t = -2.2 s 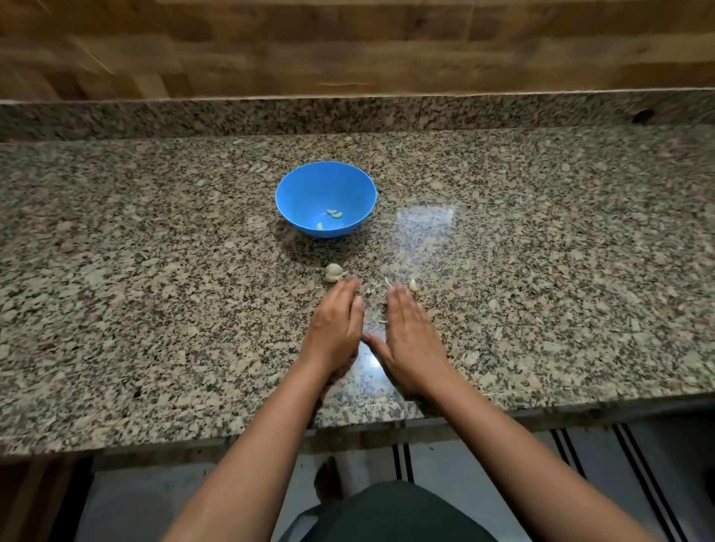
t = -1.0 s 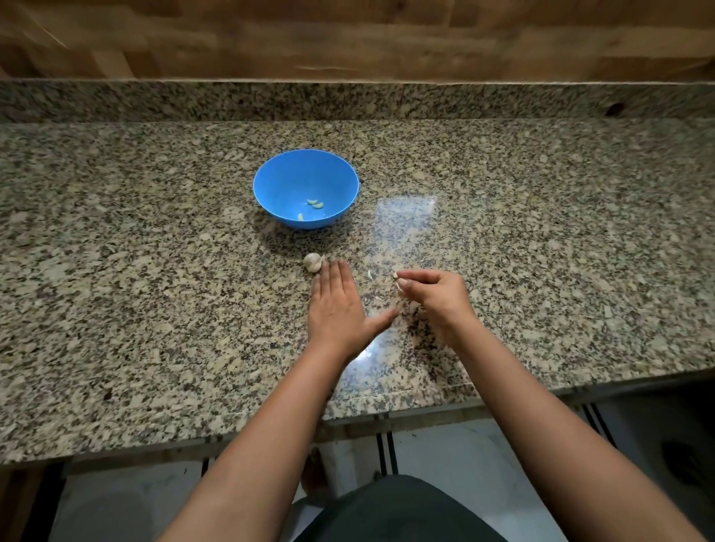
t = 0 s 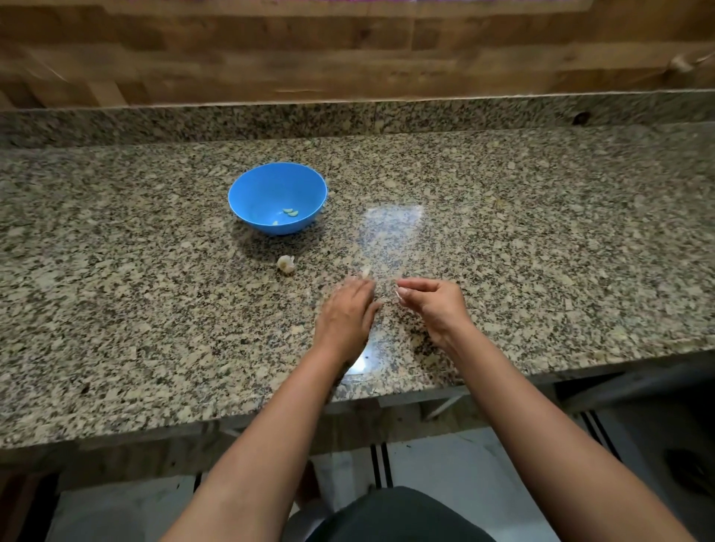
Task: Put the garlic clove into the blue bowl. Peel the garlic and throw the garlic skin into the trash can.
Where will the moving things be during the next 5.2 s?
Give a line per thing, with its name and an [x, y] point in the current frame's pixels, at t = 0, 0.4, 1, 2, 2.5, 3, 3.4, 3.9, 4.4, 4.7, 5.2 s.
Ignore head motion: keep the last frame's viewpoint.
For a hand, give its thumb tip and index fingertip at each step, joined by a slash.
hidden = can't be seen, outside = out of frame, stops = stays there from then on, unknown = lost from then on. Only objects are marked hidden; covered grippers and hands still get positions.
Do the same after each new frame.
garlic clove: [366, 272] [366, 272] [366, 272] hidden hidden hidden hidden hidden hidden [355, 270] [301, 200]
garlic skin pieces: [399, 292] [395, 299] [363, 325] outside outside outside hidden hidden hidden hidden hidden
left hand: [380, 300]/[373, 277] [345, 320]/[350, 303] [326, 323]/[316, 319] outside outside outside outside outside [281, 265]/[285, 261] [292, 264]/[296, 258] [276, 257]/[275, 250]
right hand: [398, 294]/[395, 285] [395, 301]/[392, 292] [367, 330]/[360, 323] outside outside outside outside [21, 427]/[10, 436] [348, 259]/[344, 256] [356, 271]/[357, 270] [297, 188]/[298, 188]

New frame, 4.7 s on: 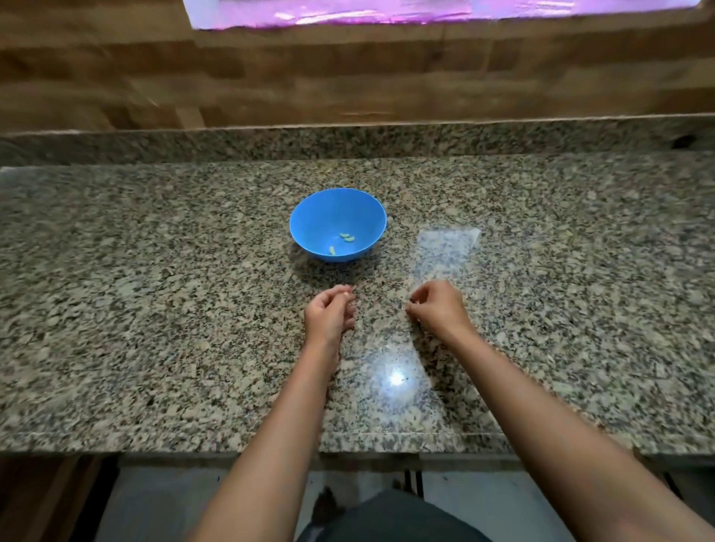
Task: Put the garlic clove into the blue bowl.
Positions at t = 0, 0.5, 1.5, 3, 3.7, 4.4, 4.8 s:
garlic bulb: [340, 294] [341, 294] [346, 291] [324, 299] stops
garlic clove: [409, 304] [361, 230] [341, 253] stops
garlic clove: hidden hidden hidden [380, 326] [377, 317] [379, 304] [392, 307]
left hand: [347, 296]/[352, 291] [332, 286]/[330, 279] [346, 291]/[354, 282] [370, 329]/[362, 299] [367, 319]/[365, 310] [381, 304]/[377, 305] [381, 325]/[376, 327]
right hand: [411, 307]/[412, 305] [358, 220]/[359, 220] [348, 290]/[348, 283] [380, 316]/[383, 317] [380, 318]/[378, 312] [381, 312]/[376, 303] [395, 308]/[388, 299]

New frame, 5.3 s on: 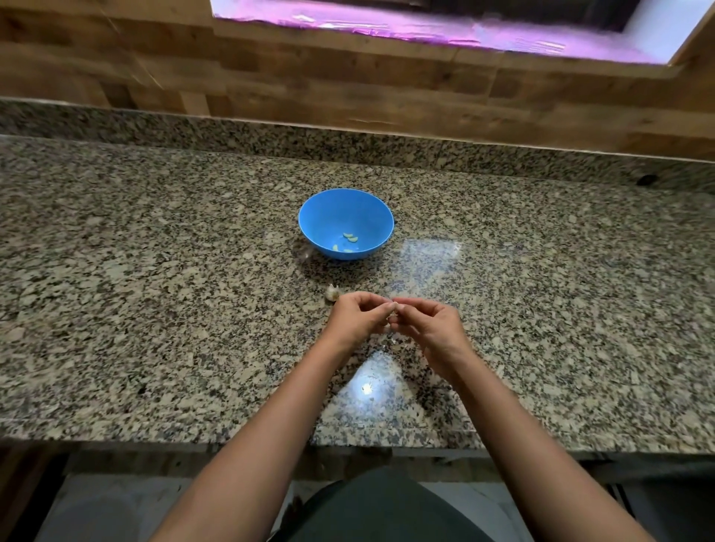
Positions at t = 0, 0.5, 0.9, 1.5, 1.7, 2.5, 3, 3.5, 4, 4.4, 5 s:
garlic clove: [395, 306] [393, 309] [401, 300] [393, 301] [391, 301] [390, 301] [390, 303] [392, 304] [404, 299] [407, 294] hidden
garlic skin pieces: hidden hidden hidden hidden hidden hidden hidden hidden [384, 300] [374, 311] [357, 319]
left hand: [393, 305]/[393, 306] [391, 304]/[390, 306] [380, 302]/[381, 306] [385, 297]/[389, 300] [384, 296]/[386, 298] [383, 303]/[386, 299] [387, 307]/[389, 303] [389, 305]/[391, 301] [382, 298]/[381, 296] [376, 306]/[375, 304] [352, 319]/[356, 312]
right hand: [397, 309]/[391, 304] [397, 311]/[388, 304] [407, 302]/[402, 296] [394, 303]/[390, 307] [392, 301]/[390, 306] [393, 308]/[390, 308] [394, 304]/[393, 304] [396, 305]/[396, 302] [402, 303]/[408, 293] [406, 294]/[406, 282] [378, 319]/[374, 319]

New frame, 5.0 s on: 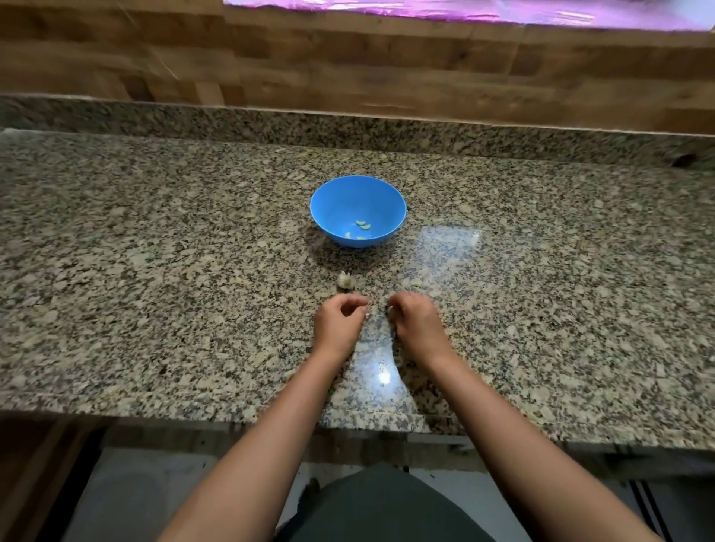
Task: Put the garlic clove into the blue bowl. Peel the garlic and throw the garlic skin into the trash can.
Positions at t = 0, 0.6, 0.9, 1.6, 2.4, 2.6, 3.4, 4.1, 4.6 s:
garlic clove: hidden hidden hidden hidden hidden hidden hidden [399, 252] [362, 222]
garlic skin pieces: [368, 306] [313, 345] [136, 477] outside hidden hidden hidden hidden hidden
left hand: [363, 306]/[367, 299] [305, 344]/[308, 336] [125, 483]/[126, 469] outside outside outside [340, 294]/[345, 294] [361, 283]/[348, 270] [363, 276]/[361, 272]
right hand: [389, 307]/[386, 307] [349, 330]/[347, 324] [170, 468]/[158, 461] outside outside outside [387, 298]/[386, 292] [404, 249]/[405, 250] [374, 251]/[368, 248]

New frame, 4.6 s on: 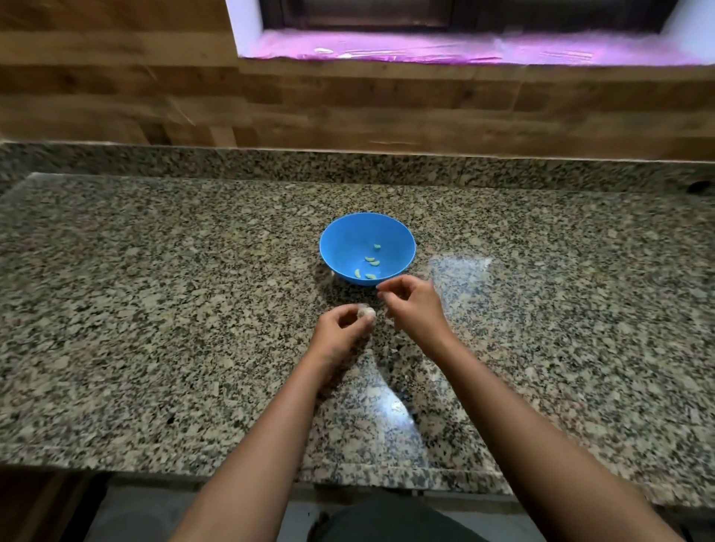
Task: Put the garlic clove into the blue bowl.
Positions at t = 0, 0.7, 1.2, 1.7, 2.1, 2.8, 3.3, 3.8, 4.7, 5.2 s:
garlic bulb: [366, 314] [373, 309] [372, 313] [370, 310] [361, 316] [345, 314] stops
garlic clove: hidden hidden hidden hidden [389, 311] [401, 333] [400, 339] [402, 331] [416, 325] [401, 332]
left hand: [373, 316]/[371, 311] [374, 310]/[376, 303] [371, 312]/[375, 308] [370, 308]/[376, 307] [358, 310]/[361, 310] [393, 352]/[384, 315] [392, 350]/[386, 320] [399, 329]/[397, 330] [387, 345]/[389, 347] [399, 327]/[398, 330]
right hand: [384, 291]/[378, 288] [373, 309]/[377, 304] [371, 317]/[377, 308] [370, 306]/[376, 306] [389, 309]/[387, 308] [416, 333]/[405, 336] [410, 333]/[402, 333] [404, 338]/[399, 331] [419, 325]/[411, 321] [399, 335]/[398, 330]

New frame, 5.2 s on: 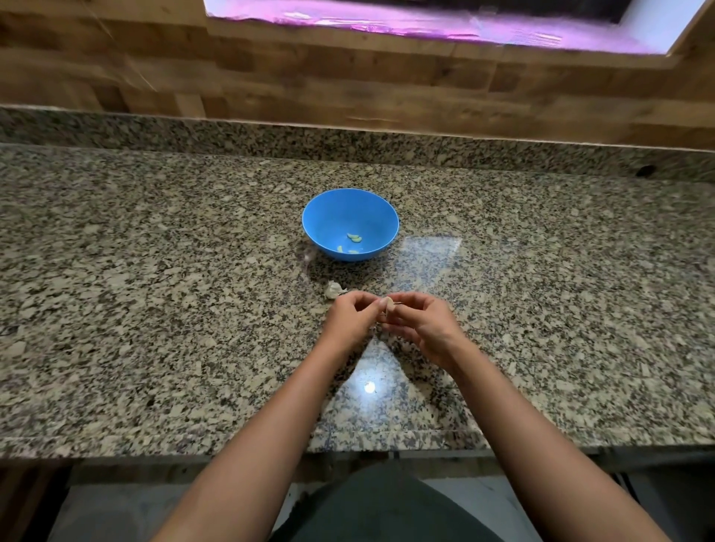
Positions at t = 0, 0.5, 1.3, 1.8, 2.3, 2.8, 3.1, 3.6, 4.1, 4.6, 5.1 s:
left hand: [386, 300]/[384, 303] [386, 299]/[384, 301] [383, 300]/[388, 304] [380, 298]/[380, 302] [378, 296]/[377, 301] [371, 316]/[374, 309] [384, 305]/[384, 301] [387, 305]/[382, 303] [386, 302]/[382, 302] [385, 299]/[383, 297] [380, 298]/[381, 299]

